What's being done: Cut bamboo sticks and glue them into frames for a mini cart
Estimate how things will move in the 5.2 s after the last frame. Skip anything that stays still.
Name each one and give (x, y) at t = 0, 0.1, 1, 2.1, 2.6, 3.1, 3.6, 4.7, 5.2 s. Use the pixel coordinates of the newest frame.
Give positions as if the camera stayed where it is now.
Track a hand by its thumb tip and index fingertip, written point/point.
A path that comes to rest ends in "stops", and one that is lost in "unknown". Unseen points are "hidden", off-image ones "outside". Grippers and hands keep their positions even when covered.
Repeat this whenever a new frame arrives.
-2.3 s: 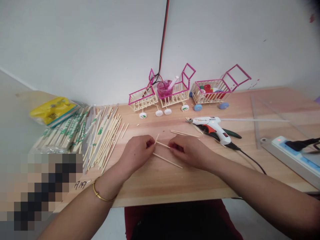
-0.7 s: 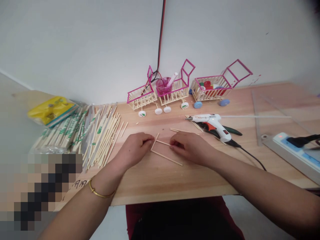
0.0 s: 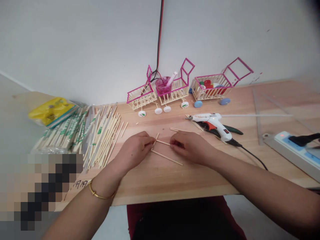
left hand: (153, 143)/(158, 145) (154, 143)/(158, 145) (153, 143)/(156, 144) (157, 151)/(157, 155) (154, 140)/(145, 148) (137, 124)/(132, 138) (131, 120)/(128, 135) (123, 128)/(122, 130) (115, 116)/(113, 117)
right hand: (173, 145)/(173, 147) (173, 145)/(173, 147) (180, 140)/(178, 143) (185, 147)/(186, 150) (184, 134)/(190, 140) (242, 95)/(227, 113) (270, 85)/(240, 107) (223, 103)/(214, 119) (216, 107)/(210, 123)

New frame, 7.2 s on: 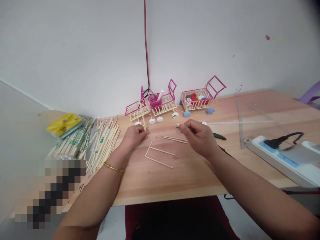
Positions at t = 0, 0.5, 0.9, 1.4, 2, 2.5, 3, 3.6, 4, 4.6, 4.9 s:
white hot glue gun: (204, 124) (204, 124) (204, 124) (204, 124) (204, 124) (204, 124) (204, 124) (197, 128) (200, 122) stops
dark green-handled cutting pliers: (218, 136) (218, 136) (218, 136) (218, 136) (218, 136) (218, 136) (218, 136) (218, 136) (195, 129) (193, 132) (193, 132)
long bamboo stick: (142, 117) (145, 116) (158, 113) (150, 109) (153, 110) (148, 111) (152, 113) (152, 113) (153, 112) (151, 111) (148, 112)
left hand: (149, 132)/(145, 138) (149, 132)/(145, 138) (161, 139)/(158, 143) (157, 133)/(155, 139) (154, 132)/(148, 137) (152, 131)/(148, 137) (150, 131)/(146, 137) (149, 131)/(146, 137) (149, 131)/(146, 137) (151, 131)/(146, 138) (152, 132)/(152, 135)
right hand: (181, 126)/(185, 134) (182, 125)/(186, 134) (176, 130)/(177, 135) (201, 112)/(195, 116) (207, 109)/(199, 115) (217, 104)/(209, 111) (187, 125)/(188, 127) (201, 137)/(203, 124) (202, 131)/(203, 121) (209, 135)/(207, 135) (204, 136)/(205, 136)

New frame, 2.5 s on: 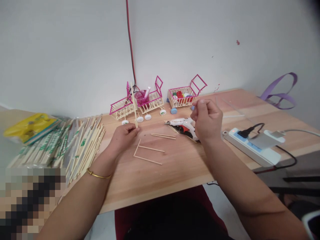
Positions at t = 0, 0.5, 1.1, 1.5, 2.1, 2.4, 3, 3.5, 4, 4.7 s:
long bamboo stick: (135, 109) (139, 111) (140, 111) (140, 110) (138, 109) (135, 110) (136, 113) (126, 104) (144, 113) (158, 119)
short bamboo stick: hidden hidden hidden (189, 132) (187, 133) (185, 133) (182, 134) (148, 129) (139, 126) (150, 135)
left hand: (139, 129)/(136, 136) (138, 129)/(134, 136) (137, 130)/(134, 136) (137, 130)/(133, 136) (138, 130)/(133, 137) (140, 131)/(140, 134) (140, 130)/(139, 136) (135, 124)/(136, 129) (140, 131)/(138, 138) (152, 139)/(154, 142)
right hand: (200, 100)/(193, 108) (174, 122)/(175, 123) (187, 133)/(188, 120) (187, 127)/(188, 117) (193, 130)/(192, 130) (190, 131)/(190, 131) (185, 138)/(190, 140) (153, 133)/(154, 134) (141, 125)/(142, 124) (156, 132)/(156, 130)

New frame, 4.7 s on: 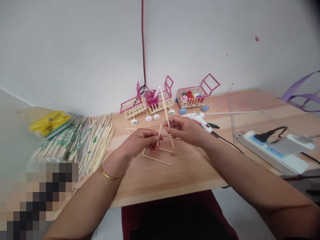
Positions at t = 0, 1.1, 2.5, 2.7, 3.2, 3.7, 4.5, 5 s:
long bamboo stick: (167, 119) (170, 116) (135, 133) stops
short bamboo stick: (159, 135) (159, 134) (166, 166) (155, 151) (164, 144) (177, 155) (175, 156) (174, 156)
left hand: (162, 139)/(163, 141) (163, 135)/(161, 140) (160, 175)/(163, 176) (155, 161)/(155, 159) (163, 150)/(163, 153) (168, 163)/(168, 160) stops
right hand: (166, 131)/(166, 129) (164, 126)/(166, 126) (150, 132)/(144, 130) (150, 128)/(145, 128) (169, 143)/(166, 147) (179, 148)/(179, 153) (176, 148)/(176, 153) (176, 150)/(176, 154)

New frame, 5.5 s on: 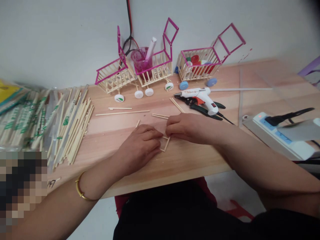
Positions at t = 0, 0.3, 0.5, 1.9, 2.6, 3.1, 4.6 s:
white hot glue gun: (203, 95) (203, 95) (203, 95) (203, 95) (199, 95) (196, 94) (216, 98)
dark green-handled cutting pliers: (194, 102) (194, 102) (194, 102) (194, 102) (194, 102) (194, 102) (191, 108)
short bamboo stick: (167, 142) (167, 142) (167, 142) (158, 134) (151, 123) (141, 119) (139, 120)
left hand: (161, 148)/(160, 148) (161, 148)/(161, 148) (162, 148)/(161, 148) (158, 138)/(159, 134) (143, 127)/(144, 131) (135, 124)/(136, 127) (133, 125)/(135, 128)
right hand: (172, 135)/(171, 140) (170, 138)/(169, 140) (170, 137)/(169, 140) (164, 135)/(162, 135) (181, 104)/(178, 104) (197, 100)/(203, 91) (190, 118)/(200, 110)

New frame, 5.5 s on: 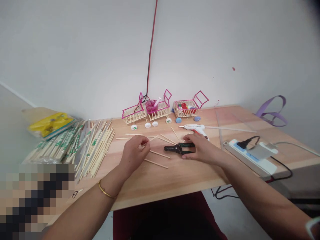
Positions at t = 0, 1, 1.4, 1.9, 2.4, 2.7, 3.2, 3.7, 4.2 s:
dark green-handled cutting pliers: (179, 149) (167, 131) (177, 126) (172, 129) (176, 133) (176, 133) (172, 129) (171, 133) (171, 133)
short bamboo stick: (152, 139) (146, 132) (147, 133) (166, 159) (170, 171) (170, 173) (168, 160) (171, 176) (171, 177)
left hand: (148, 143)/(149, 145) (145, 136)/(146, 138) (147, 136)/(147, 138) (163, 160)/(162, 162) (166, 170)/(167, 174) (166, 171)/(167, 175) (165, 160)/(164, 163) (167, 174)/(169, 177) (167, 176)/(167, 179)
right hand: (183, 155)/(184, 141) (168, 138)/(161, 130) (172, 138)/(166, 129) (167, 144)/(159, 137) (172, 151)/(161, 150) (170, 152)/(161, 151) (164, 139)/(158, 139) (165, 145)/(167, 152) (165, 147)/(169, 152)

